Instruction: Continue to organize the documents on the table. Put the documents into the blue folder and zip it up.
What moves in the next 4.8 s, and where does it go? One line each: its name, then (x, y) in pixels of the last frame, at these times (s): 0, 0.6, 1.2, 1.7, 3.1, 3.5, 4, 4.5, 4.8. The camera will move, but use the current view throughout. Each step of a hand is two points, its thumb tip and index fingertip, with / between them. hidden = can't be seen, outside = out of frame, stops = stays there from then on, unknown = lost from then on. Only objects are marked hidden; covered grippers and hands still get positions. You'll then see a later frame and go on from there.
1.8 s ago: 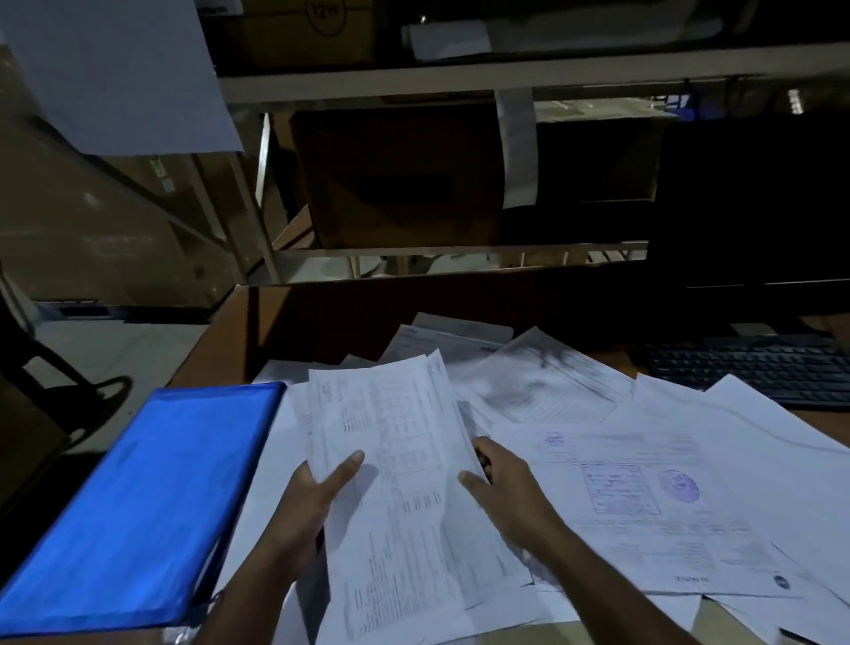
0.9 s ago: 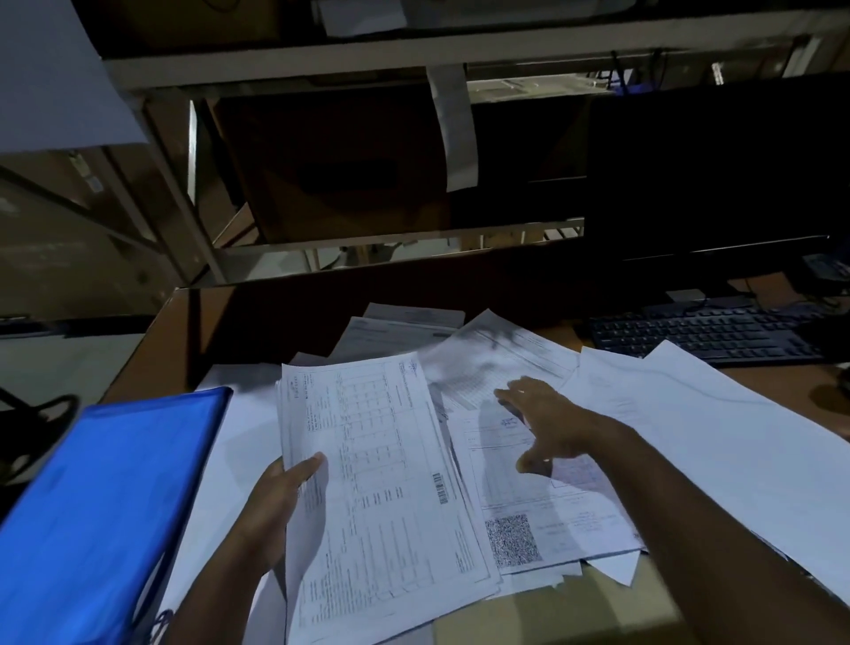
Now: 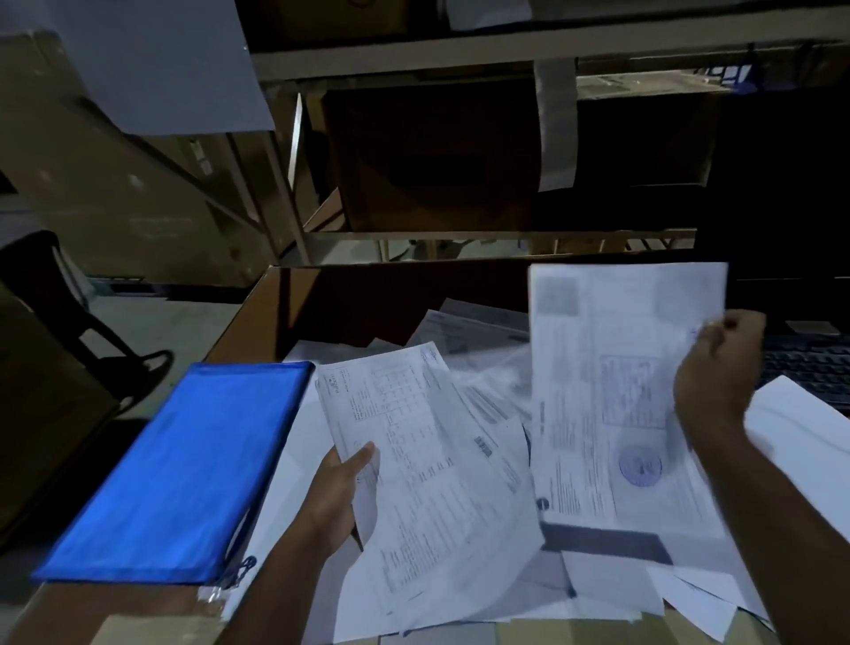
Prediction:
blue zip folder: (186, 468) (186, 468) (186, 468) (186, 468) (186, 468) (186, 468) (186, 468) (199, 452) (193, 453)
stack of printed invoices: (425, 479) (389, 489) (438, 468) (417, 362) (430, 369) (430, 372) (380, 449) (385, 454) (384, 455)
sheet with purple stamps and QR code: (624, 396) (473, 450) (414, 474) (355, 361) (410, 367) (401, 372) (326, 468) (335, 476) (327, 478)
left hand: (376, 442)/(379, 427) (376, 443)/(385, 426) (385, 447)/(382, 427) (350, 325)/(360, 318) (378, 371)/(376, 363) (390, 390)/(394, 383) (319, 433)/(328, 430) (238, 499)/(233, 489) (181, 516)/(207, 493)
right hand: (719, 318)/(716, 318) (537, 360)/(534, 356) (478, 388)/(483, 366) (493, 289)/(495, 285) (499, 366)/(488, 351) (492, 383)/(487, 366) (433, 411)/(417, 424) (444, 437)/(427, 436) (437, 439)/(420, 445)

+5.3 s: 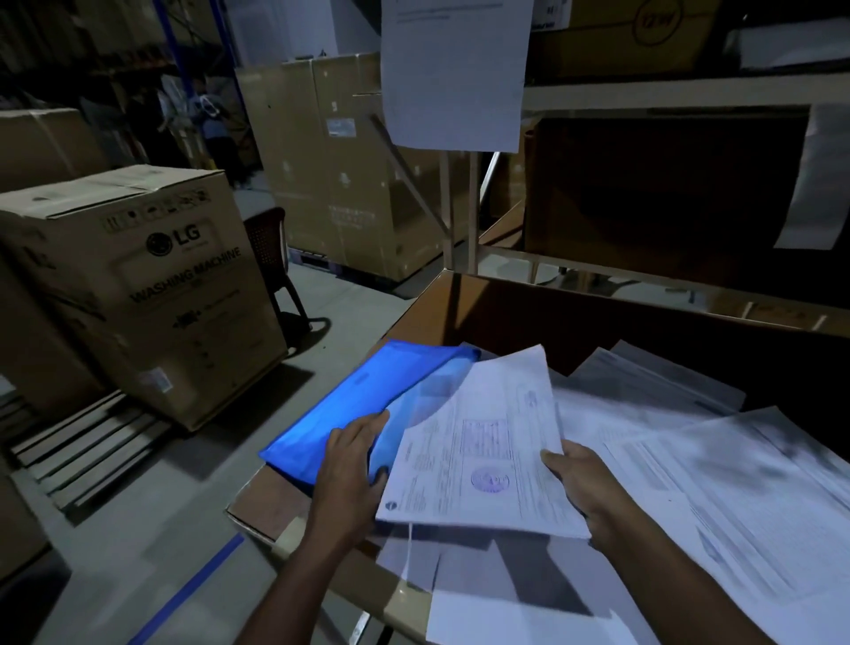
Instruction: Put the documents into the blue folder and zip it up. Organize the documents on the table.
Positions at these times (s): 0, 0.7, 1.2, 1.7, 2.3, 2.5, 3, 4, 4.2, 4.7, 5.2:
blue zip folder: (369, 406) (366, 411) (391, 425) (386, 428) (390, 424) (388, 419) (374, 417) (357, 424) stops
stack of printed invoices: (478, 446) (474, 427) (483, 448) (464, 438) (457, 434) (451, 429) hidden hidden hidden hidden hidden
sheet with purple stamps and QR code: (478, 446) (474, 427) (483, 448) (464, 438) hidden hidden hidden hidden hidden hidden hidden
bunch of printed forms: hidden hidden hidden hidden hidden hidden hidden (567, 564) (567, 564) (588, 512) (729, 535)
left hand: (380, 467)/(383, 412) (388, 442)/(391, 421) (426, 475)/(435, 447) (405, 481)/(430, 451) (406, 484)/(431, 454) (399, 482)/(426, 452) (387, 476)/(396, 442) (548, 514)/(533, 441) (573, 532)/(545, 437) (541, 445)/(538, 429) (727, 517)/(707, 472)
right hand: (547, 447)/(529, 447) (540, 436)/(530, 433) (509, 439)/(501, 434) (459, 440)/(465, 430) (435, 463)/(435, 465) (433, 458)/(432, 448) (448, 465)/(429, 451) (609, 542)/(602, 531) (585, 561)/(598, 526) (637, 523)/(647, 498) (786, 510)/(768, 477)

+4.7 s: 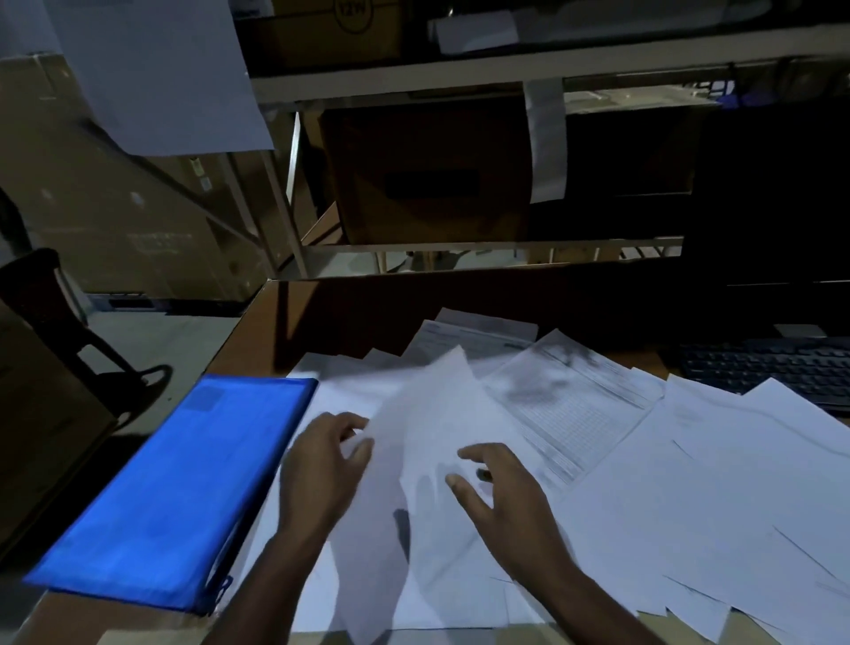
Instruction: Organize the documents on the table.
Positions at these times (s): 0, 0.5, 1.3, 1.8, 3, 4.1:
bunch of printed forms: (418, 479) (512, 453) (467, 483) (464, 484) (394, 441) (380, 454)
sheet with grid table: (564, 403) (564, 403) (564, 403) (558, 394) (465, 417) (375, 435)
left hand: (368, 433)/(363, 418) (503, 441)/(488, 408) (433, 463)/(416, 447) (427, 472)/(401, 450) (411, 438)/(401, 422) (343, 433)/(341, 425)
right hand: (451, 472)/(458, 446) (550, 415)/(536, 393) (613, 497)/(594, 426) (598, 401)/(658, 379) (445, 477)/(447, 504) (525, 526)/(554, 438)

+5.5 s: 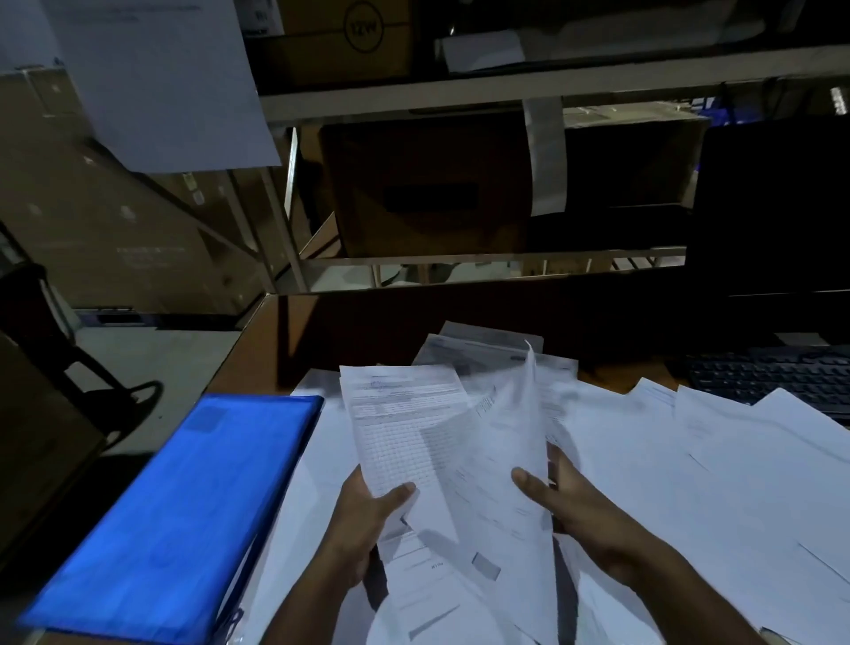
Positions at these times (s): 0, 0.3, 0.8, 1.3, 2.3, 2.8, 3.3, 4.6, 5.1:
bunch of printed forms: (418, 485) (413, 484) (472, 481) (534, 411) (544, 501) (535, 515) (523, 517) (471, 390) (426, 435)
sheet with QR code and small grey box: (494, 492) (527, 465) (470, 488) (542, 411) (553, 495) hidden hidden hidden hidden
invoice sheet with barcode: (790, 485) (790, 485) (790, 485) (790, 485) (811, 538) (532, 504) (527, 518) (473, 391) (425, 437)
left hand: (412, 480)/(403, 454) (402, 469)/(402, 450) (437, 458)/(432, 436) (499, 418)/(497, 390) (502, 464)/(501, 453) (521, 487)/(484, 489) (454, 446)/(475, 453) (425, 412)/(424, 400) (372, 449)/(381, 446)
right hand: (507, 460)/(518, 434) (572, 452)/(583, 432) (521, 439)/(544, 414) (610, 402)/(612, 391) (700, 449)/(698, 442) (595, 389)/(587, 384) (560, 404)/(568, 403) (530, 400)/(526, 390) (480, 429)/(470, 414)

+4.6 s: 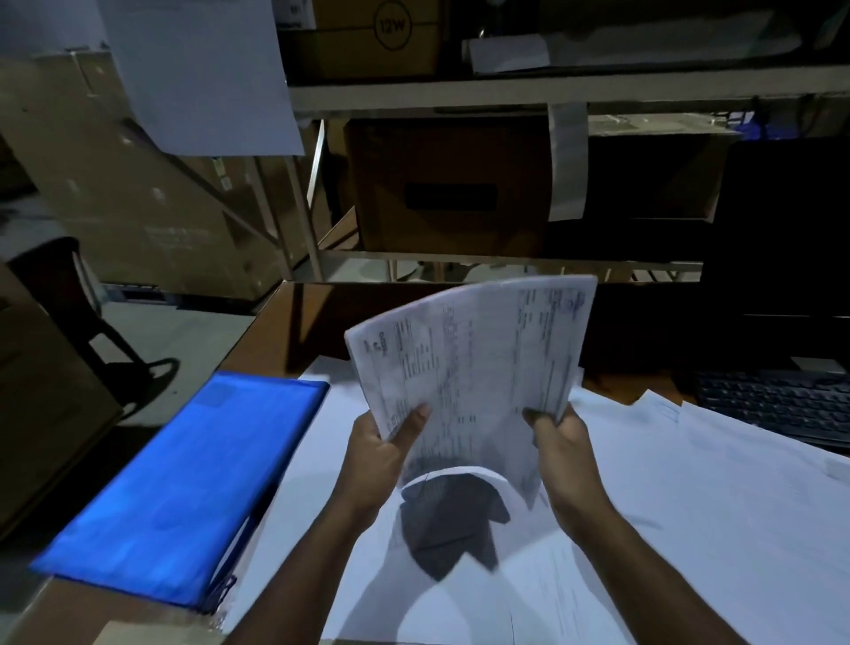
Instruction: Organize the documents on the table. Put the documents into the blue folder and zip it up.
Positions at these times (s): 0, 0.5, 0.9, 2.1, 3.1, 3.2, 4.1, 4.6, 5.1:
blue zip folder: (189, 485) (189, 485) (189, 485) (180, 467) (197, 473) (195, 475) (198, 484) (192, 480) (185, 478)
bunch of printed forms: (471, 386) (419, 427) (388, 495) (310, 491) (304, 481) (301, 480) (286, 482) (290, 468) (281, 470)
invoice sheet with barcode: (471, 386) (419, 427) (389, 495) (312, 491) (306, 481) (303, 480) hidden hidden hidden
left hand: (425, 403)/(425, 392) (371, 435)/(380, 433) (285, 467)/(280, 454) (219, 532)/(227, 485) (236, 538)/(259, 488) (246, 535)/(267, 485) (239, 539)/(267, 498) (239, 538)/(265, 497) (242, 534)/(259, 495)
right hand: (530, 401)/(526, 391) (477, 425)/(469, 410) (456, 456)/(453, 451) (393, 447)/(380, 458) (353, 451)/(347, 443) (341, 452)/(336, 445) (311, 475)/(311, 487) (288, 479)/(297, 482) (288, 505)/(282, 502)

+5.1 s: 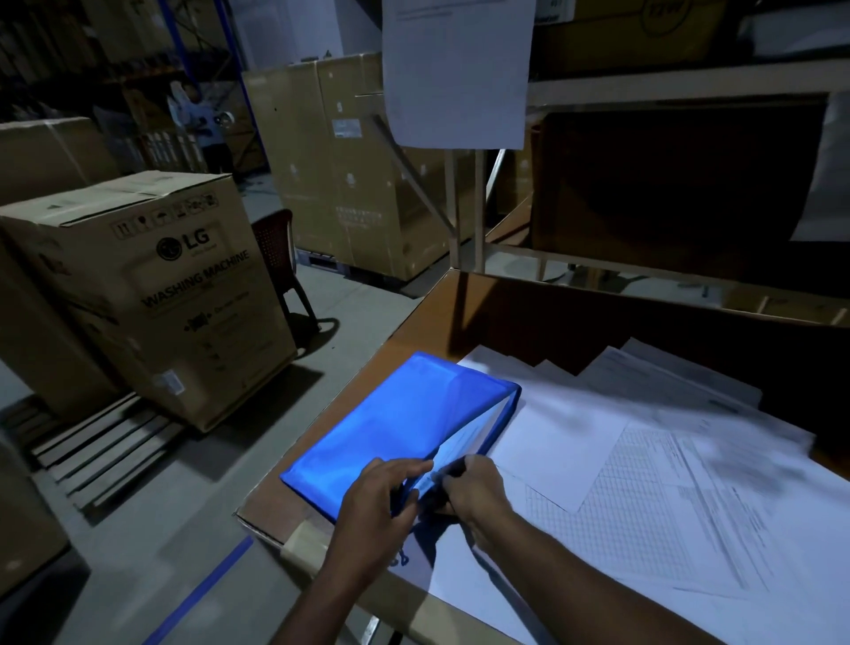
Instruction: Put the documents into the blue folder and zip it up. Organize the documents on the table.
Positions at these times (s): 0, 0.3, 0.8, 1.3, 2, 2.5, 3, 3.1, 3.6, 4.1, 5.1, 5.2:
blue zip folder: (402, 431) (385, 426) (385, 417) (411, 429) stops
bunch of printed forms: (462, 447) (438, 438) (438, 438) hidden hidden hidden hidden hidden hidden hidden hidden hidden
sheet with purple stamps and QR code: (558, 439) (558, 439) (550, 425) (601, 407) (475, 444) (489, 477) (512, 514) (510, 517) hidden hidden hidden hidden
sheet with grid table: (657, 505) (657, 505) (657, 505) (657, 505) (657, 505) (696, 480) (599, 526) (590, 531) (556, 483) (569, 505) (518, 534) (510, 540)
printed form with barcode: hidden hidden (775, 422) (775, 422) (775, 422) (775, 422) (775, 422) (775, 422) (775, 422) (775, 422) (649, 475) (655, 484)
left hand: (409, 491)/(429, 461) (370, 483)/(387, 447) (384, 462)/(394, 431) (518, 435)/(517, 457) (441, 458)/(435, 434) (448, 471)/(447, 442) (508, 459)/(515, 459) (531, 480)/(532, 467) (491, 458)/(501, 443) (507, 482)/(510, 457) (515, 464)/(501, 452) (511, 472)/(497, 453)
right hand: (447, 478)/(442, 474) (478, 470)/(473, 453) (580, 478)/(572, 475) (689, 475)/(678, 472) (606, 554)/(631, 505) (769, 536)/(758, 520) (668, 509)/(635, 501) (642, 507)/(613, 496) (597, 513)/(628, 473) (681, 489)/(721, 457) (521, 514)/(508, 497) (523, 515)/(510, 497)

